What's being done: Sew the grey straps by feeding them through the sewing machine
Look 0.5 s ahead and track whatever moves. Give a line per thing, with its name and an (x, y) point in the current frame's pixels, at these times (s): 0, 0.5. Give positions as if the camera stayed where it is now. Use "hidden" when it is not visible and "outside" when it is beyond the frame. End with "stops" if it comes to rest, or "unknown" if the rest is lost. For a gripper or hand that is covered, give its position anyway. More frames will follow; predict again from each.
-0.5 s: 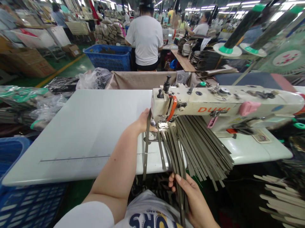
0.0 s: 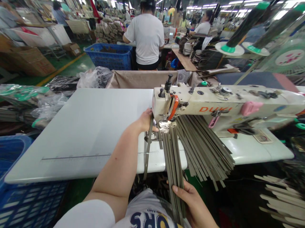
long single grey strap: (149, 141) (151, 135)

